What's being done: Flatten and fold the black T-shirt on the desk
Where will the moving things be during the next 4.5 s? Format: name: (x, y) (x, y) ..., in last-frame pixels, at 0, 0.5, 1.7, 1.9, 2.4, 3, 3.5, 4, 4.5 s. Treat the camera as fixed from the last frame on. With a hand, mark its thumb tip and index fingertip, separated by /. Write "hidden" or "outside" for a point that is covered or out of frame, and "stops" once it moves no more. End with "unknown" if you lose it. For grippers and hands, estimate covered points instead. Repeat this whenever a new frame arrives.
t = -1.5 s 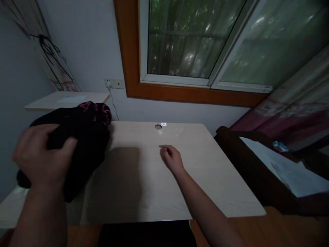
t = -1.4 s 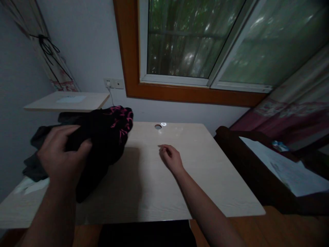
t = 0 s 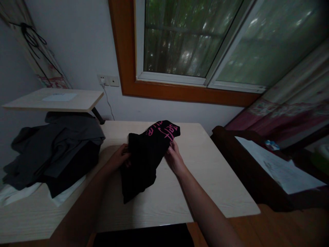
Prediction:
black T-shirt with pink lettering: (147, 154) (145, 152) (145, 155) (144, 155) (142, 157) (161, 158) (157, 158) (157, 152) (159, 156)
left hand: (133, 154)/(132, 149) (111, 140)/(106, 138) (135, 165)/(141, 159) (135, 165)/(140, 160) (132, 162)/(134, 159) (118, 149)/(120, 146) (109, 145)/(111, 140) (109, 148)/(112, 146) (129, 152)/(132, 147)
right hand: (169, 147)/(170, 136) (158, 154)/(170, 138) (154, 156)/(151, 154) (147, 150)/(146, 146) (157, 128)/(155, 129) (219, 156)/(218, 156) (168, 152)/(166, 150) (153, 158)/(148, 155) (186, 141)/(184, 140)

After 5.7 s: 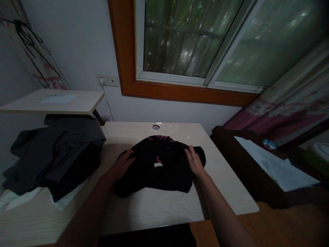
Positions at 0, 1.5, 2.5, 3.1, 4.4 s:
black T-shirt with pink lettering: (158, 167) (153, 198) (152, 151) (148, 152) (146, 144)
left hand: (134, 157)/(137, 153) (124, 183)/(135, 167) (111, 129)/(105, 116) (136, 194)/(142, 178) (123, 149)/(124, 147)
right hand: (185, 150)/(184, 151) (183, 164)/(180, 158) (195, 128)/(194, 120) (178, 176)/(171, 171) (167, 149)/(165, 146)

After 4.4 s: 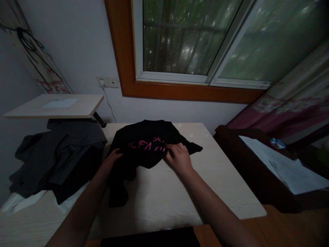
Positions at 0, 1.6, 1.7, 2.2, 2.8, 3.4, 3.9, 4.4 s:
black T-shirt with pink lettering: (147, 146) (157, 178) (158, 179) (157, 179) (156, 177) (157, 169) (157, 170) (160, 171)
left hand: (123, 152)/(125, 150) (138, 182)/(145, 175) (139, 183)/(146, 175) (136, 183)/(144, 176) (130, 173)/(131, 162) (130, 157)/(131, 149) (116, 175)/(113, 165) (113, 186)/(122, 177)

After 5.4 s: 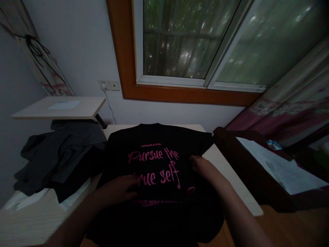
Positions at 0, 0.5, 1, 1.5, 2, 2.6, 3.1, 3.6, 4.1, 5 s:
black T-shirt with pink lettering: (157, 180) (158, 189) stops
left hand: (134, 195)/(143, 188) (132, 218)/(142, 208) (135, 164)/(137, 158) (137, 159)/(139, 153) (133, 153)/(135, 148) (108, 146)/(110, 144) (120, 155)/(121, 149) unknown
right hand: (195, 166)/(189, 162) (206, 181)/(201, 182) (180, 154)/(177, 153) (170, 144)/(167, 142) (183, 146)/(180, 145) (184, 146)/(181, 145) (183, 146)/(180, 145) (183, 146)/(180, 145) (183, 146)/(180, 145) (174, 147)/(171, 143)

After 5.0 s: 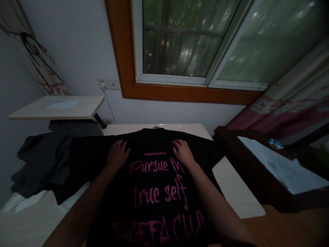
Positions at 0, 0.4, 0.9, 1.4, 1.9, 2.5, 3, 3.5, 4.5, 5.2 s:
black T-shirt with pink lettering: (156, 189) (155, 187) (152, 182) stops
left hand: (129, 149)/(127, 143) (124, 142)/(123, 137) (122, 138)/(121, 132) (122, 138)/(121, 133) (126, 142)/(127, 137) (128, 138)/(126, 132) (133, 138)/(132, 133) (135, 139)/(133, 133) (128, 140)/(127, 134) (128, 140)/(127, 134)
right hand: (175, 147)/(172, 142) (168, 144)/(166, 139) (173, 143)/(172, 138) (199, 155)/(203, 151) (185, 144)/(185, 140) (177, 135)/(179, 131) (173, 135)/(174, 130) (167, 137)/(169, 132) (199, 138)/(200, 134) (175, 142)/(176, 136)

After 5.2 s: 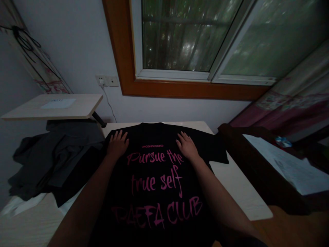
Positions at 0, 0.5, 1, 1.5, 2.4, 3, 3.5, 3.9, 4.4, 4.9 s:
left hand: (128, 140)/(127, 133) (128, 143)/(131, 138) (137, 148)/(135, 140) (140, 138)/(136, 130) (131, 136)/(128, 129) (132, 136)/(128, 129) (145, 145)/(144, 138) (136, 151)/(134, 143) (133, 157)/(131, 147) (125, 167)/(125, 157)
right hand: (177, 141)/(178, 135) (195, 142)/(195, 137) (189, 138)/(190, 133) (157, 139)/(158, 132) (193, 138)/(193, 133) (201, 140)/(203, 135) (163, 141)/(164, 134) (171, 145)/(172, 139) (179, 147)/(179, 141) (180, 147)/(180, 141)

